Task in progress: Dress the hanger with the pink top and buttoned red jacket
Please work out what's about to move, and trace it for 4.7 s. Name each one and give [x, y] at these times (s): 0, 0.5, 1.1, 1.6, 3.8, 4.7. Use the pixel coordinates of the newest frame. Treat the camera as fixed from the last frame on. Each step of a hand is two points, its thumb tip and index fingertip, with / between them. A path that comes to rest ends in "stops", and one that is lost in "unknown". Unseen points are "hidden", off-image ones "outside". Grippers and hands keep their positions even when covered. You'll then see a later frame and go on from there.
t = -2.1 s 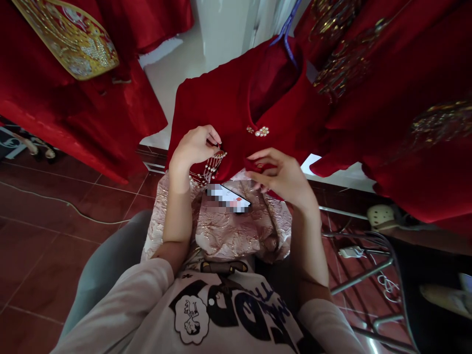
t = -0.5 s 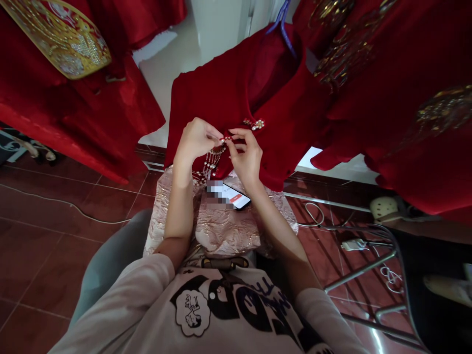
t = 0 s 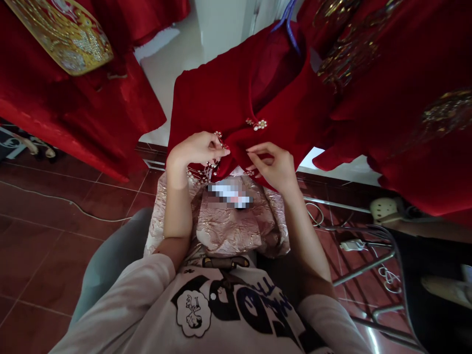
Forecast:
left hand: [229, 152]/[223, 154] [225, 165]/[218, 172] [223, 178]/[222, 177] [224, 180]/[220, 174] [221, 173]/[220, 170] [221, 172]/[220, 172]
right hand: [247, 151]/[245, 148] [252, 174]/[252, 173] [246, 178]/[251, 174] [230, 174]/[234, 172] stops

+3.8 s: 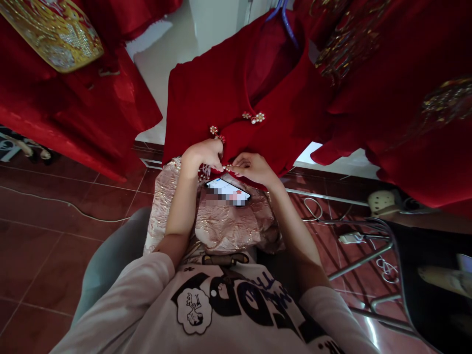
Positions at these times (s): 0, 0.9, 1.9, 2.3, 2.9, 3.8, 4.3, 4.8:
left hand: [219, 171]/[217, 168] [219, 169]/[218, 170] [214, 144]/[219, 136] [217, 141]/[223, 135] [218, 141]/[220, 140] [219, 143]/[223, 141] [221, 138]/[223, 137] [249, 126]/[254, 119]
right hand: [227, 169]/[232, 168] [225, 171]/[232, 170] [250, 166]/[258, 164] [252, 174]/[262, 168] [256, 170]/[265, 166] [253, 177]/[261, 171] [251, 177]/[260, 171] [264, 181]/[274, 176]

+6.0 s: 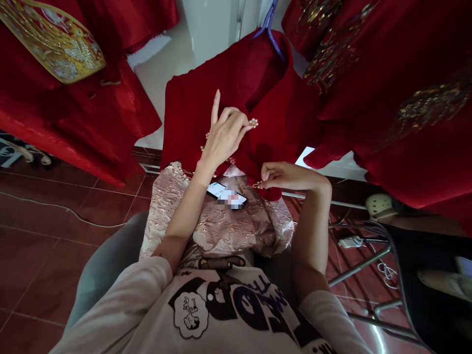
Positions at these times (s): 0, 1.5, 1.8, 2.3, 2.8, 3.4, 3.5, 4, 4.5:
red jacket with pearl buttons: [239, 101] [248, 104] [249, 101] [247, 90] [231, 116] [170, 157] stops
pink brocade top: [220, 218] [220, 218] [220, 218] [220, 218] [224, 186] [223, 184] [223, 184] [222, 190] [224, 197]
purple hanger: [268, 28] [268, 28] [268, 28] [268, 28] [268, 17] [266, 26] stops
left hand: [249, 125]/[252, 125] [257, 120]/[255, 126] [254, 118]/[257, 117] [191, 91]/[177, 57] [175, 111]/[161, 112] [189, 66]/[182, 85] [187, 63]/[179, 85] [176, 108]/[169, 123] [249, 139]/[246, 145]
right hand: [258, 188]/[266, 182] [265, 152]/[268, 151] [280, 108]/[271, 99] [266, 96]/[281, 97] [298, 97]/[298, 118] [311, 100]/[312, 103] [313, 98]/[312, 101] [309, 134]/[315, 139] [325, 126]/[322, 126]

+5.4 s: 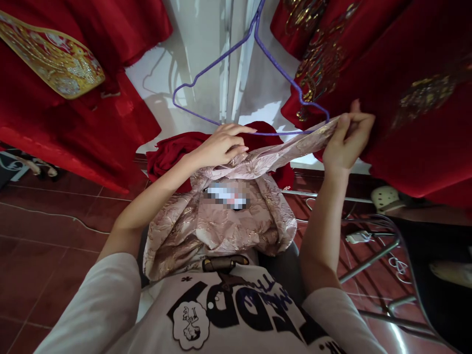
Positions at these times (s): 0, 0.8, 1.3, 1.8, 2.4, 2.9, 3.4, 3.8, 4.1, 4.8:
red jacket with pearl buttons: [177, 152] [177, 152] [177, 152] [177, 152] [169, 164] [162, 116] [208, 118] [209, 112] [215, 106] [223, 107]
pink brocade top: [223, 202] [218, 194] [219, 186] [218, 184] [218, 185] [220, 184] [216, 209] [212, 217] stops
purple hanger: [253, 34] [255, 33] [256, 33] [253, 32] [253, 32] [251, 28] [247, 29] [244, 36] stops
left hand: [244, 149]/[240, 156] [217, 112]/[217, 125] [163, 98]/[158, 114] [177, 73]/[177, 87] [176, 140]/[164, 141] [165, 25]/[154, 40] [231, 87]/[211, 82] [213, 94]/[191, 95] [212, 91]/[193, 92] [221, 96]/[209, 95]
right hand: [345, 116]/[339, 120] [311, 75]/[304, 85] [313, 72]/[305, 85] [301, 79]/[295, 92] [299, 76]/[289, 85] [303, 78]/[297, 91] [294, 73]/[296, 97] [253, 101]/[259, 124] [267, 103]/[278, 84] [296, 102]/[304, 107]

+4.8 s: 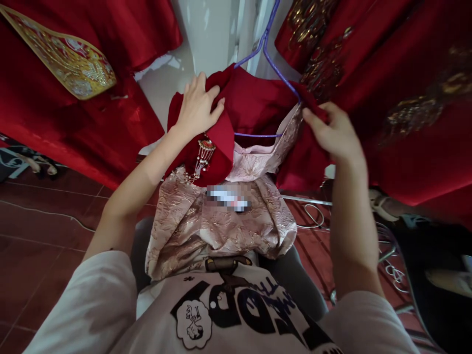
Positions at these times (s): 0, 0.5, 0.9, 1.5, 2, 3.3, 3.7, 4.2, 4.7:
left hand: [230, 102]/[218, 101] [225, 121]/[219, 109] [247, 127]/[244, 116] [237, 135]/[236, 130] [241, 136]/[241, 132] [237, 147]/[249, 132] [237, 150]/[252, 134] [241, 162]/[254, 143] [204, 143]/[208, 146]
right hand: [300, 111]/[308, 116] [233, 123]/[241, 122] [242, 124]/[245, 119] [243, 127]/[244, 122] [245, 133]/[243, 122] [233, 158]/[248, 118] [255, 157]/[252, 124] [280, 153]/[282, 147] [242, 169]/[242, 163]

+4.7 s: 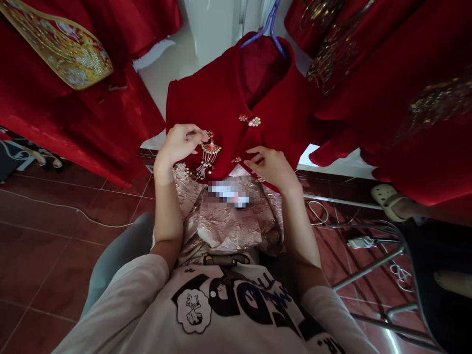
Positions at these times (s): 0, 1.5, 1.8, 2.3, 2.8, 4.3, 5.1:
left hand: [203, 136]/[208, 140] [212, 145]/[217, 138] [212, 145]/[217, 140] [212, 143]/[210, 145] [209, 176]/[218, 176] [217, 174]/[215, 172] [213, 171]/[218, 170]
right hand: [244, 164]/[243, 157] [221, 143]/[218, 135] [222, 143]/[218, 135] [233, 157]/[232, 154] [244, 171]/[240, 176] [222, 171]/[225, 164] [223, 169]/[223, 165]

